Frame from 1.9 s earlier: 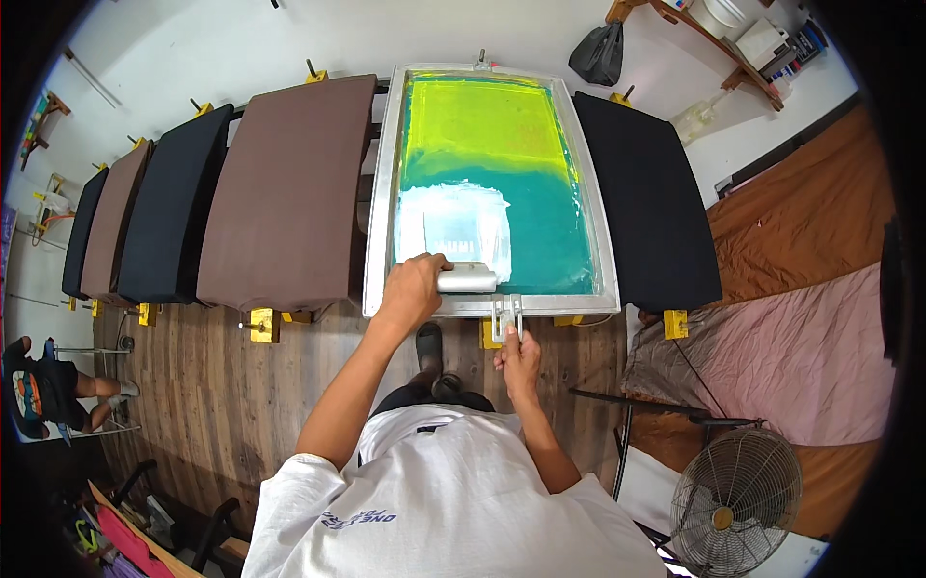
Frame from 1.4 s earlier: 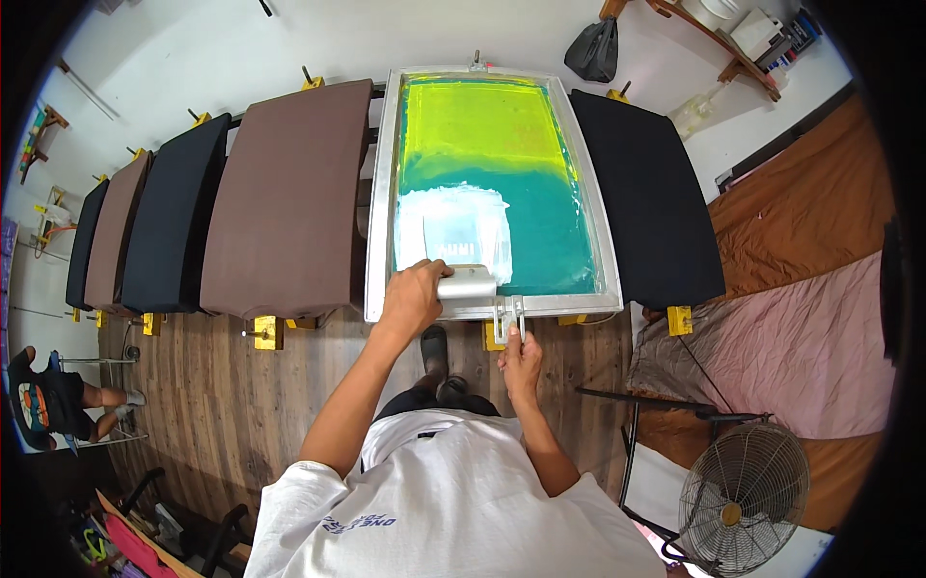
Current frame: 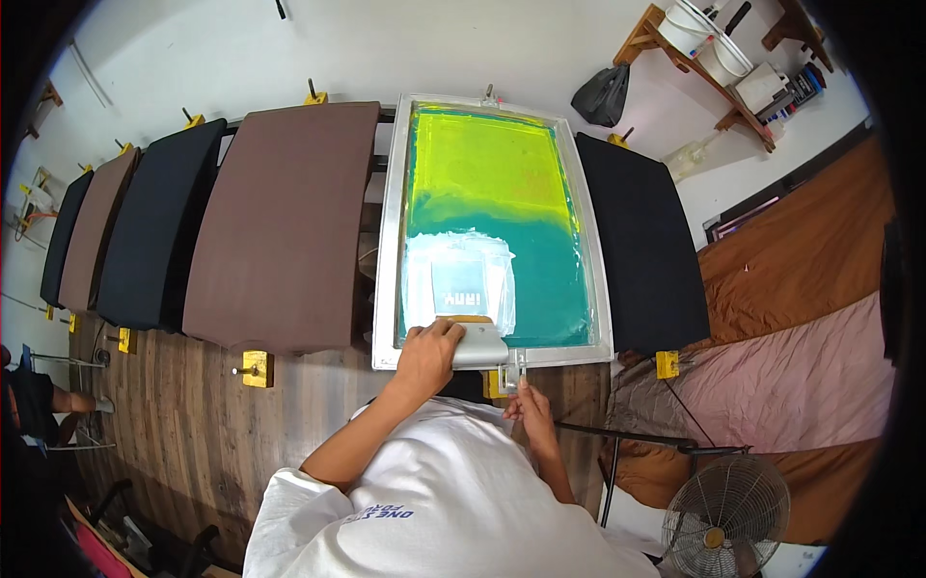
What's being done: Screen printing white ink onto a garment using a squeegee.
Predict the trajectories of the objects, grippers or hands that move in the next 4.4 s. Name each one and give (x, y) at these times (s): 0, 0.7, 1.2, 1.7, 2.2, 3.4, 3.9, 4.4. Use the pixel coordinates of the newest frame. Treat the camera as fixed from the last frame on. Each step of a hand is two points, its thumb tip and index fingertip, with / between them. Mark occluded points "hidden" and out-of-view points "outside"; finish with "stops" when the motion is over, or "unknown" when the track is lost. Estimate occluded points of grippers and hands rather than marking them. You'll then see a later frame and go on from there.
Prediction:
metal-handled squeegee: (470, 341) (466, 330) (458, 309) (455, 268) (437, 313) (474, 328) (444, 306) (458, 311)
left hand: (444, 356)/(459, 331) (439, 341)/(454, 325) (434, 323)/(454, 300) (428, 279)/(442, 266) (413, 321)/(427, 304) (447, 334)/(467, 321) (419, 319)/(442, 291) (440, 319)/(457, 295)
right hand: (527, 380)/(513, 399) (487, 343)/(474, 326) (480, 326)/(469, 302) (477, 281)/(463, 268) (461, 317)/(446, 303) (496, 335)/(486, 321) (458, 310)/(452, 297) (479, 326)/(468, 304)

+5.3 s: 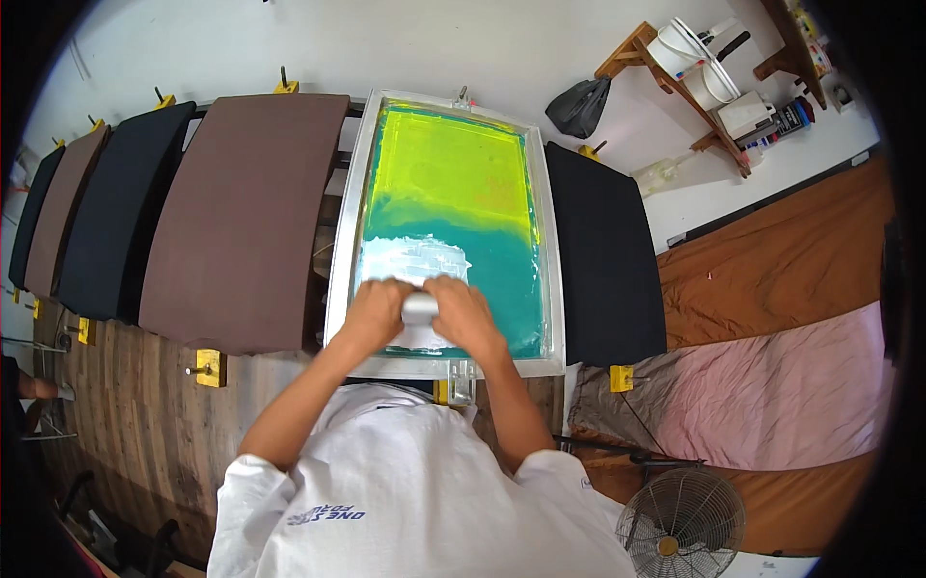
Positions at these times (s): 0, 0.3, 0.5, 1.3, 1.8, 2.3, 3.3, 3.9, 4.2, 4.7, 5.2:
metal-handled squeegee: (420, 305) (418, 320) (423, 343) (420, 297) (412, 327) (418, 262) (424, 343) stops
left hand: (391, 313)/(414, 293) (396, 332)/(414, 309) (400, 353)/(415, 332) (394, 306)/(407, 291) (386, 338)/(405, 314) (388, 271)/(404, 262) (389, 356)/(408, 331) stops
right hand: (442, 311)/(430, 293) (440, 334)/(428, 308) (444, 347)/(434, 329) (440, 306)/(429, 289) (432, 335)/(421, 315) (437, 278)/(426, 263) (443, 364)/(453, 324) (471, 396)/(463, 406) (468, 393)/(468, 407) (469, 391)/(463, 404) (468, 389)/(465, 400)

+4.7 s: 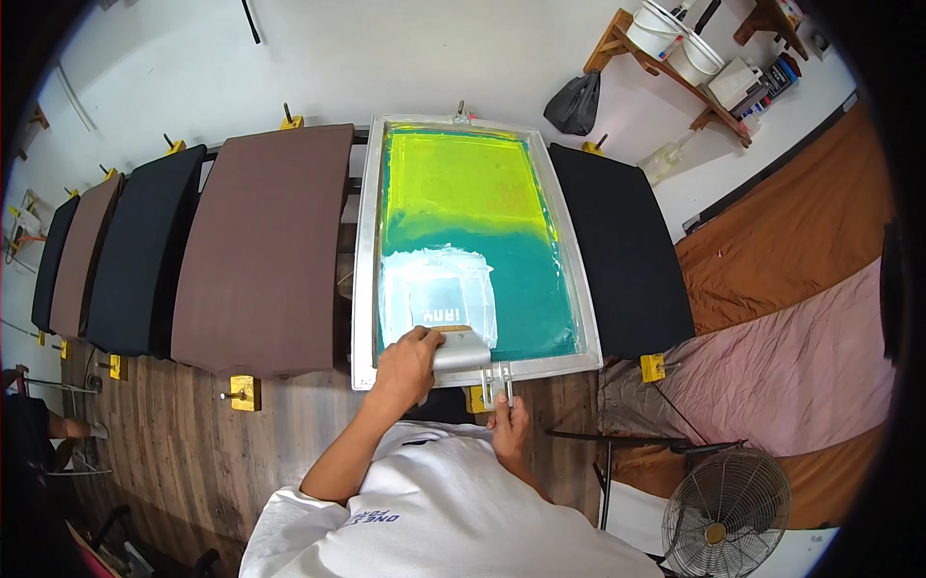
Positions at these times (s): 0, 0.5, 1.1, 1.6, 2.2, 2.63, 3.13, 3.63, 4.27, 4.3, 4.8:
metal-handled squeegee: (454, 348) (452, 348) (452, 345) (452, 347) (452, 347) (451, 348) (452, 349) (448, 294) (441, 298) (441, 305) (442, 297)
left hand: (423, 365)/(438, 340) (422, 365)/(436, 339) (422, 364)/(437, 338) (423, 364)/(437, 338) (425, 363)/(438, 339) (425, 362)/(438, 339) (426, 356)/(439, 339) (422, 302)/(436, 291) (417, 312)/(431, 297) (417, 316)/(432, 300) (419, 309)/(432, 294)
right hand: (500, 395)/(495, 409) (499, 394)/(497, 405) (499, 391)/(499, 404) (500, 391)/(499, 403) (501, 390)/(500, 402) (501, 391)/(498, 407) (471, 363)/(457, 335) (469, 308)/(459, 297) stops

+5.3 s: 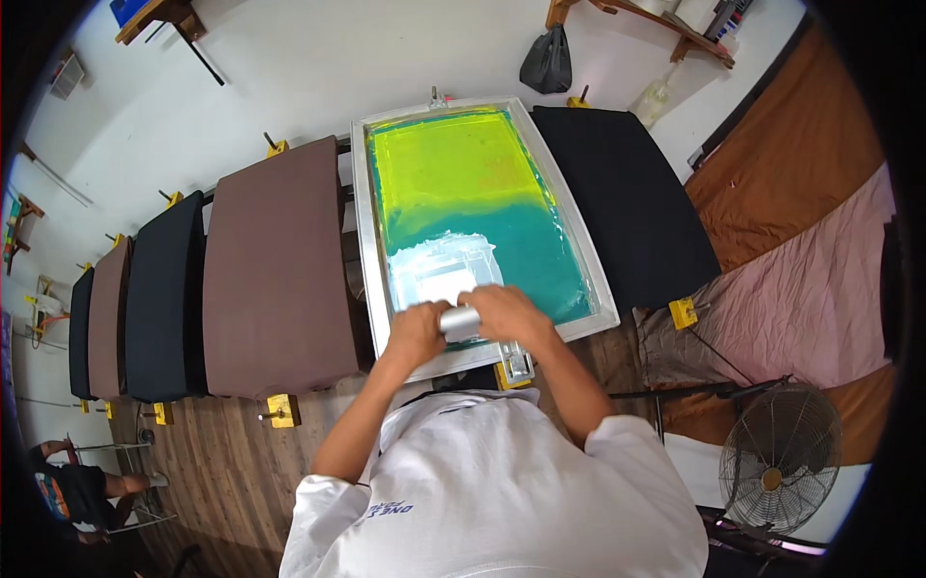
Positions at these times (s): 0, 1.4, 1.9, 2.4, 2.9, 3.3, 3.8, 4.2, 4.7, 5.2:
metal-handled squeegee: (457, 321) (457, 322) (458, 319) (457, 300) (451, 305) (455, 308) (459, 320) (463, 322) (466, 326) (458, 322)
left hand: (434, 332)/(448, 310) (431, 342)/(449, 310) (432, 329)/(446, 301) (431, 320)/(446, 291) (429, 324)/(442, 295) (431, 327)/(446, 297) (439, 340)/(456, 313) stops
right hand: (483, 321)/(465, 304) (485, 329)/(460, 307) (485, 316)/(459, 299) (483, 303)/(460, 283) (478, 312)/(455, 288) (483, 312)/(460, 289) (489, 326)/(467, 301) (492, 326)/(469, 303) stops

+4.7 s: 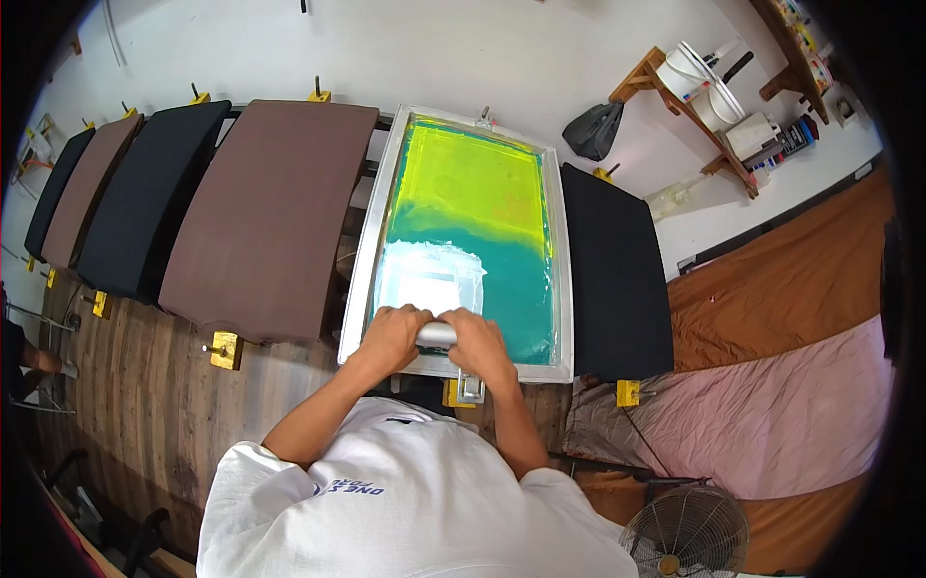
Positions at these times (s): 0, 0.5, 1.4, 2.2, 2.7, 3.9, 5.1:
metal-handled squeegee: (435, 334) (429, 328) (426, 340) (429, 340) (432, 284) (434, 311) (426, 326)
left hand: (407, 340)/(431, 319) (407, 340)/(429, 318) (400, 347)/(423, 328) (398, 346)/(424, 326) (405, 289)/(426, 272) (408, 318)/(423, 303) (400, 344)/(425, 317)
right hand: (457, 343)/(442, 318) (454, 345)/(440, 318) (453, 348)/(437, 328) (453, 347)/(439, 328) (450, 295)/(442, 274) (457, 322)/(444, 302) (445, 342)/(439, 317)

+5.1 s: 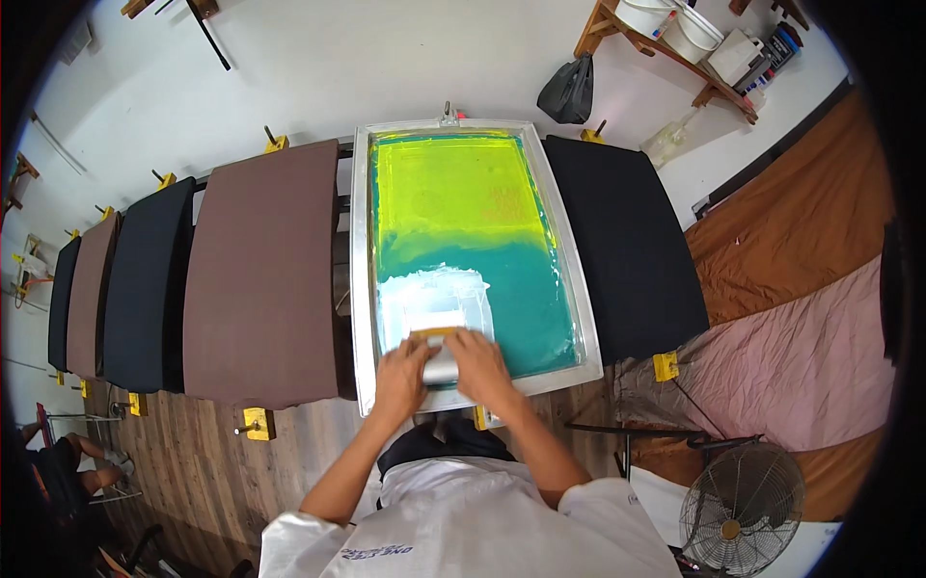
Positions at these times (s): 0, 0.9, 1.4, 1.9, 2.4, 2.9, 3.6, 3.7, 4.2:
metal-handled squeegee: (440, 357) (435, 332) (447, 376) (448, 378) (444, 388) stops
left hand: (419, 381)/(437, 349) (408, 350)/(427, 324) (425, 391)/(439, 365) (421, 400)/(439, 372) (420, 423)/(438, 385) stops
right hand: (463, 368)/(451, 346) (457, 338)/(448, 320) (469, 386)/(457, 362) (495, 410)/(500, 383) (496, 415)/(495, 431) (494, 411)/(497, 428) (495, 412)/(502, 427) stops

